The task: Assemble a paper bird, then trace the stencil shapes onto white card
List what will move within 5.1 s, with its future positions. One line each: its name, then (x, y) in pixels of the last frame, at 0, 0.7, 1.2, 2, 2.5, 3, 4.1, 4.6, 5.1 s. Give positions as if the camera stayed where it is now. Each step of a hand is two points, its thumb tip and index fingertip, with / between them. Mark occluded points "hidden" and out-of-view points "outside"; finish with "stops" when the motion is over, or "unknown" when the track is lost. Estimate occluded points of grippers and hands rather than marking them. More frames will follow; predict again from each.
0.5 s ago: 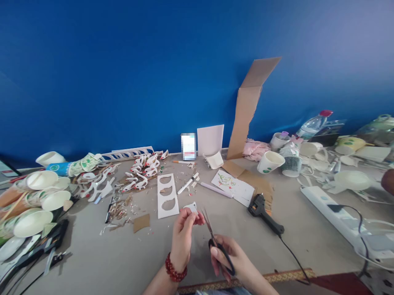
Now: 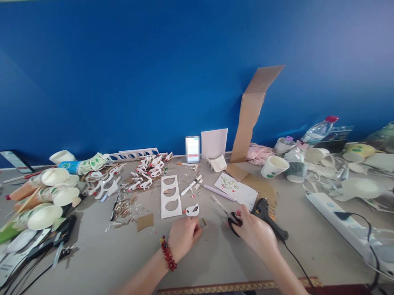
small white card strip: (198, 223) (195, 231) (194, 233) (192, 213) (191, 209) (189, 209) stops
left hand: (200, 230)/(197, 234) (188, 216)/(190, 217) (185, 217)/(185, 221) (190, 211)/(189, 212) (191, 212)/(190, 216) stops
right hand: (233, 221)/(237, 215) (231, 223)/(235, 219) (201, 236)/(196, 233) (191, 207)/(193, 208) (193, 211)/(191, 209) (191, 210)/(191, 210) (191, 212)/(193, 215) (195, 215)/(190, 216) (195, 215)/(189, 217)

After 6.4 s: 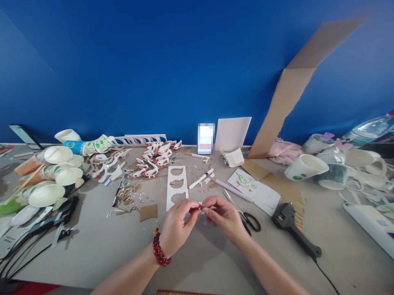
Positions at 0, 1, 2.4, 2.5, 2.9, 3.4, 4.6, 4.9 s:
left hand: (199, 210)/(202, 209) (201, 209)/(199, 215) (202, 208)/(199, 216) (202, 207)/(199, 215) (201, 208)/(199, 216) (202, 207)/(201, 215) (198, 212)/(201, 212) (199, 213)/(203, 212)
right hand: (204, 208)/(204, 209) (204, 213)/(202, 209) (206, 209)/(205, 215) (206, 209)/(204, 214) (205, 213)/(203, 216) (204, 212)/(200, 208) (217, 209)/(211, 205) (286, 222)/(293, 212)

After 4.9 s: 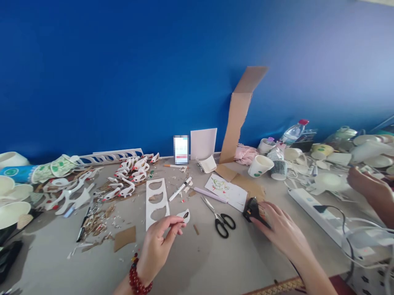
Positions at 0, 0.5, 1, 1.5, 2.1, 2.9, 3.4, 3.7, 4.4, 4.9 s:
black hot glue gun: (255, 213) (273, 196) (196, 208) (198, 209) (197, 215) (195, 219) (194, 220) (194, 223) (237, 192) (244, 210)
small white card strip: (185, 223) (180, 215) (171, 204) (174, 206) (174, 208) (174, 209) (173, 209) (172, 210) (168, 207) (168, 208)
left hand: (179, 223)/(183, 222) (178, 217)/(179, 218) (169, 206)/(170, 206) (171, 208)/(172, 206) (173, 208)/(171, 213) (171, 209)/(171, 212) (171, 208)/(171, 212) (170, 208)/(169, 212) stops
right hand: (252, 214)/(256, 203) (270, 201)/(259, 198) (190, 215)/(192, 223) (191, 216)/(194, 222) (190, 223)/(191, 224) (191, 224)/(192, 222) (192, 225)/(191, 222) (191, 228)/(191, 225) (241, 198)/(241, 192) (242, 214)/(240, 206)

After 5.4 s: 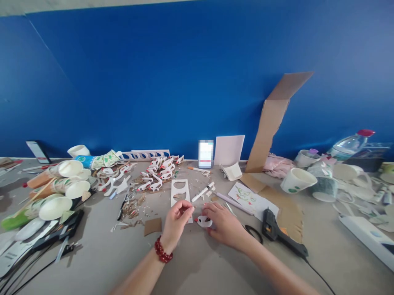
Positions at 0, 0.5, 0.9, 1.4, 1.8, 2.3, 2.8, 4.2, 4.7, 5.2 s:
white paper bird: (204, 221) (212, 209) (211, 209) (210, 209) (210, 209) (211, 209) (211, 209) (211, 209) (212, 208) (206, 220)
small white card strip: (194, 207) (202, 216) (201, 214) (201, 214) (202, 213) (202, 214) (203, 214) (203, 214) hidden hidden
left hand: (194, 208)/(193, 210) (202, 215)/(199, 220) (201, 213)/(198, 218) (201, 213)/(198, 218) (202, 213)/(198, 218) (202, 213)/(199, 218) (203, 213)/(200, 219) (203, 212)/(200, 218) (198, 212)/(201, 215) (188, 202)/(189, 205)
right hand: (214, 228)/(203, 217) (212, 217)/(211, 206) (211, 219)/(211, 206) (210, 218)/(210, 206) (210, 218)/(210, 206) (211, 219)/(211, 207) (211, 218)/(211, 207) (212, 218)/(211, 207) (212, 217)/(212, 206) (206, 228)/(204, 219)

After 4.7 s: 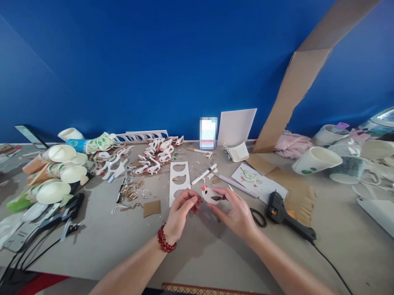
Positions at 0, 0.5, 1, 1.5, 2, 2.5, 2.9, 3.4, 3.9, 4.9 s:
white paper bird: (212, 196) (205, 207) stops
small brown-and-white card strip: (218, 220) hidden hidden hidden (222, 225) (212, 218) (213, 234) (210, 238) (212, 240) (210, 209)
left hand: (197, 197)/(199, 201) (186, 187)/(187, 189) (191, 192)/(193, 193) (194, 195)/(197, 198) (194, 195)/(197, 199) (198, 200)/(201, 205) (206, 206)/(206, 215) (202, 204)/(203, 208) (201, 204)/(203, 207) (208, 210)/(206, 217)
right hand: (212, 203)/(212, 191) (205, 212)/(204, 203) (225, 217)/(224, 217) (230, 215)/(228, 219) (231, 227)/(226, 228) (220, 225)/(216, 225) (210, 209)/(210, 211) (214, 237)/(214, 238) (214, 239)/(213, 238) (210, 208)/(211, 207)

